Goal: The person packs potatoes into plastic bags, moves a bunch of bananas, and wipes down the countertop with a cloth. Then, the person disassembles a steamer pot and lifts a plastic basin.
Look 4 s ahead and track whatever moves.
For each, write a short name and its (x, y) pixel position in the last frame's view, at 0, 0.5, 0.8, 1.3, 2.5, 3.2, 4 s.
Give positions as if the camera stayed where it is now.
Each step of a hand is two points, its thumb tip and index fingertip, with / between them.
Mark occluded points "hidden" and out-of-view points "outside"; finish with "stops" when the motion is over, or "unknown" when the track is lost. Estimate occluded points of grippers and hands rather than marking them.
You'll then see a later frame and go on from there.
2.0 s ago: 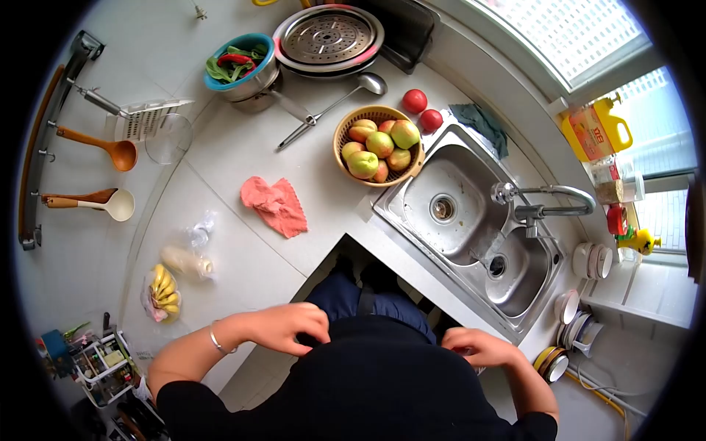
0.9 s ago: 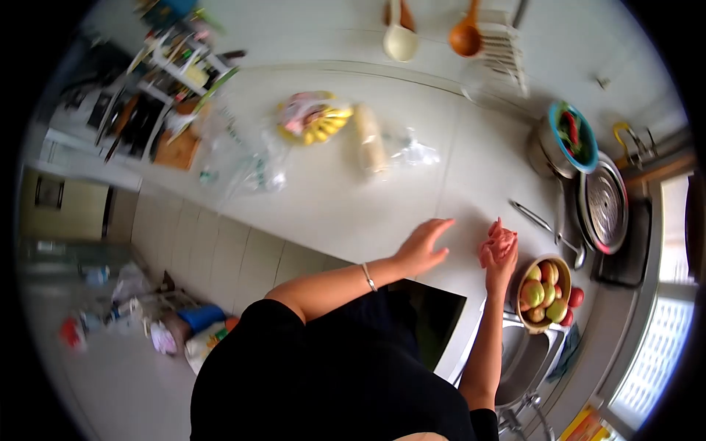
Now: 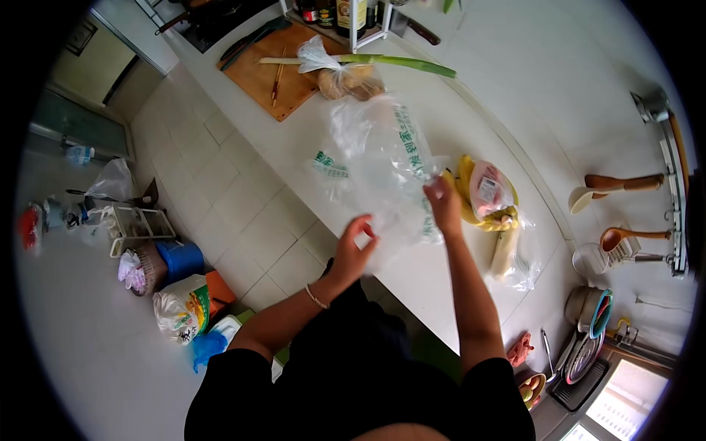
large clear plastic bag with green print: (386, 160) (384, 180) (382, 187) (367, 185) (406, 181) stops
small bag of raw meat: (488, 189) (488, 189) (488, 189) (487, 191) (441, 106) stops
clear bag of potatoes: (344, 78) (344, 78) (344, 78) (344, 78) (334, 77) (291, 76) (96, 250)
left hand: (376, 239)/(371, 219) (367, 181)/(381, 153) (365, 193)/(383, 163) (355, 180)/(371, 151) (358, 188)/(363, 166) (251, 168)/(241, 151) (98, 234)/(99, 229)
right hand: (424, 189)/(435, 176) (434, 200)/(450, 187) (417, 209)/(433, 213) (508, 203)/(515, 196) (342, 75)/(344, 71) outside (101, 218)/(96, 216)

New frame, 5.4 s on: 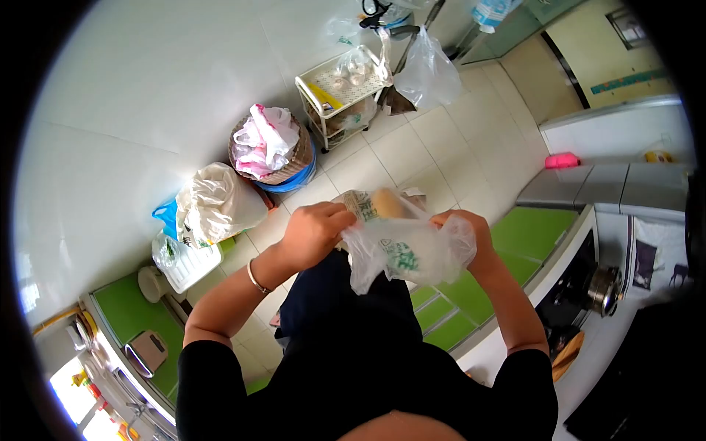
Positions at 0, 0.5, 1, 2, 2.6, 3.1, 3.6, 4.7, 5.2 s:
clear bag of potatoes: (384, 226) (387, 161) (365, 156) (350, 160) (349, 163) stops
left hand: (343, 233)/(350, 224) (371, 179)/(375, 172) (352, 160)/(352, 161) (360, 164)/(354, 158) (357, 167)/(354, 167) (359, 166)/(354, 165) (358, 167)/(354, 165) (362, 171)/(360, 172) (364, 171)/(360, 170)
right hand: (437, 236)/(439, 226) (421, 160)/(418, 154) (381, 150)/(382, 149) (363, 158)/(362, 159) (364, 166)/(363, 165) (362, 165)/(362, 164) (362, 166)/(363, 165) (366, 169)/(366, 170) (367, 168)/(369, 169)

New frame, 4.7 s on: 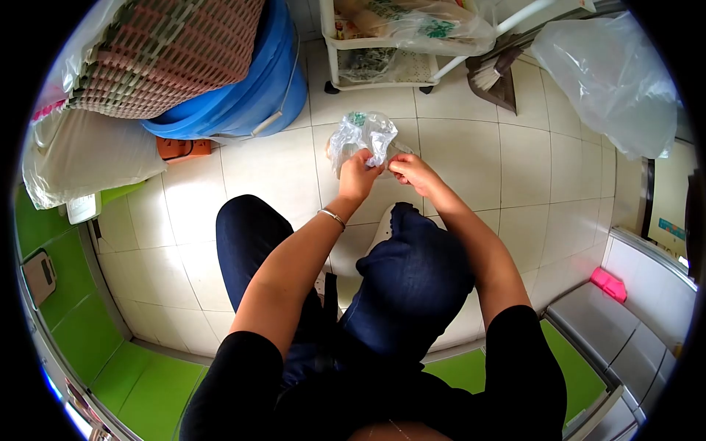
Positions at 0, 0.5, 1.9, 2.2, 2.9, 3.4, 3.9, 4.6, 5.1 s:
clear bag of potatoes: (362, 143) (364, 144) (367, 149) (366, 151) (380, 156) (386, 147) (395, 128) (393, 160) (414, 156)
bag of potatoes with green stripe and white label: (406, 22) (406, 22) (406, 22) (406, 22) (406, 22) (406, 22) (406, 22) (406, 22) (417, 12)
left hand: (379, 165)/(373, 163) (383, 168)/(375, 160) (401, 175)/(392, 170) (395, 172)/(388, 169) (372, 163)/(371, 166) (379, 158)/(363, 164) (414, 151)/(407, 148) (383, 82)/(386, 57) outside
right hand: (389, 164)/(388, 168) (393, 164)/(397, 169) (406, 161)/(415, 166) (400, 170)/(407, 173) (511, 144)/(511, 144) (542, 92)/(542, 91) (448, 154)/(447, 124) (397, 169)/(397, 160) (420, 172)/(423, 166)

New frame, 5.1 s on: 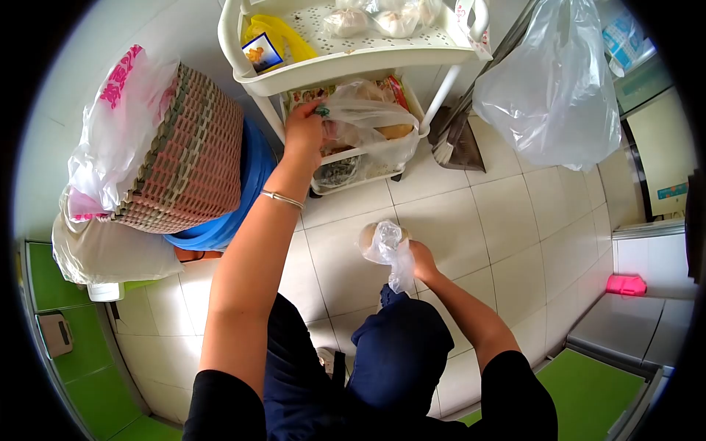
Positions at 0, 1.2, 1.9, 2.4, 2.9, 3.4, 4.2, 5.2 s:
clear bag of potatoes: (386, 245) (370, 250) stops
bag of potatoes with green stripe and white label: (364, 117) (368, 109) (391, 223) (321, 249) (309, 256) (318, 258) (349, 238) (437, 207)
left hand: (323, 115)/(328, 99) (333, 109)/(332, 94) (353, 228)/(343, 200) (308, 248)/(303, 214) (292, 246)/(301, 241) (298, 242)/(308, 233) (293, 237)/(323, 221) (355, 172)/(346, 142)
right hand: (396, 256)/(399, 251) (410, 87)/(409, 75) (447, 194)/(445, 182) (320, 223)/(310, 211) (332, 280)/(320, 219) (311, 266)/(301, 229) (379, 198)/(377, 175) (485, 193)/(495, 163)

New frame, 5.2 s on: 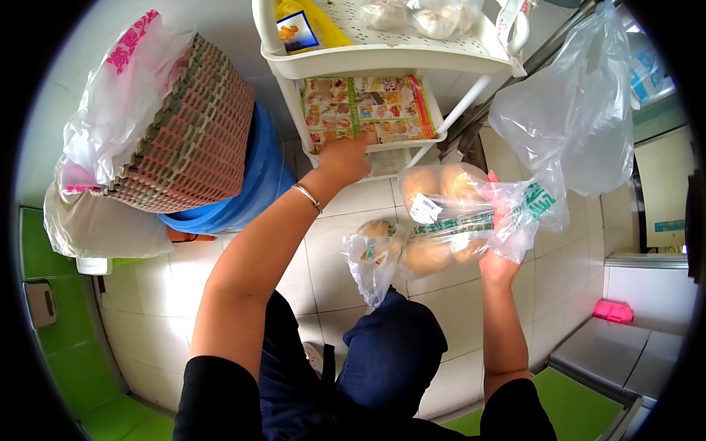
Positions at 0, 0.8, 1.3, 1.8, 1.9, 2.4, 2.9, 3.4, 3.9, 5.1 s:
clear bag of potatoes: (376, 251) (376, 251) (376, 251) (376, 251) (376, 251) (380, 248) (371, 221) (357, 179) (419, 250) (371, 152)
bag of potatoes with green stripe and white label: (452, 218) (446, 205) (391, 113) (385, 117) (385, 124) (401, 117) stops
left hand: (365, 170)/(360, 138) (347, 151)/(350, 146) (322, 190)/(325, 173) (343, 191)/(342, 172) (352, 203)/(350, 184) (401, 252)/(403, 244) (292, 196)/(299, 188) (326, 191)/(338, 186) (348, 218)/(354, 211) (346, 189)/(350, 174)
right hand: (501, 209)/(513, 181) (505, 195)/(509, 173) (449, 103)/(459, 99) (404, 124)/(437, 113) (408, 150)/(435, 125) (385, 258)/(401, 235) (443, 196)/(433, 186) (475, 136)/(462, 135) (465, 235)/(457, 230) (405, 134)/(410, 130)

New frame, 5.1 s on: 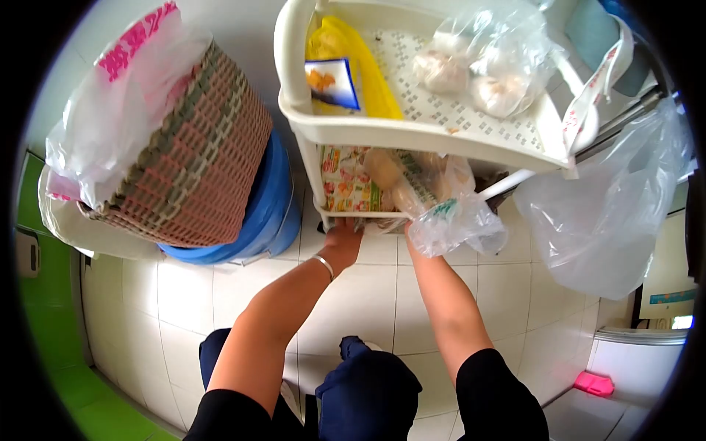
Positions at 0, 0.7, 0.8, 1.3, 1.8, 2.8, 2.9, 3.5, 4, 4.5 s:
left hand: (351, 244)/(359, 227) (332, 360)/(409, 357) outside unknown
right hand: (425, 198)/(431, 194) (387, 385)/(369, 359) (383, 422)/(363, 386) unknown

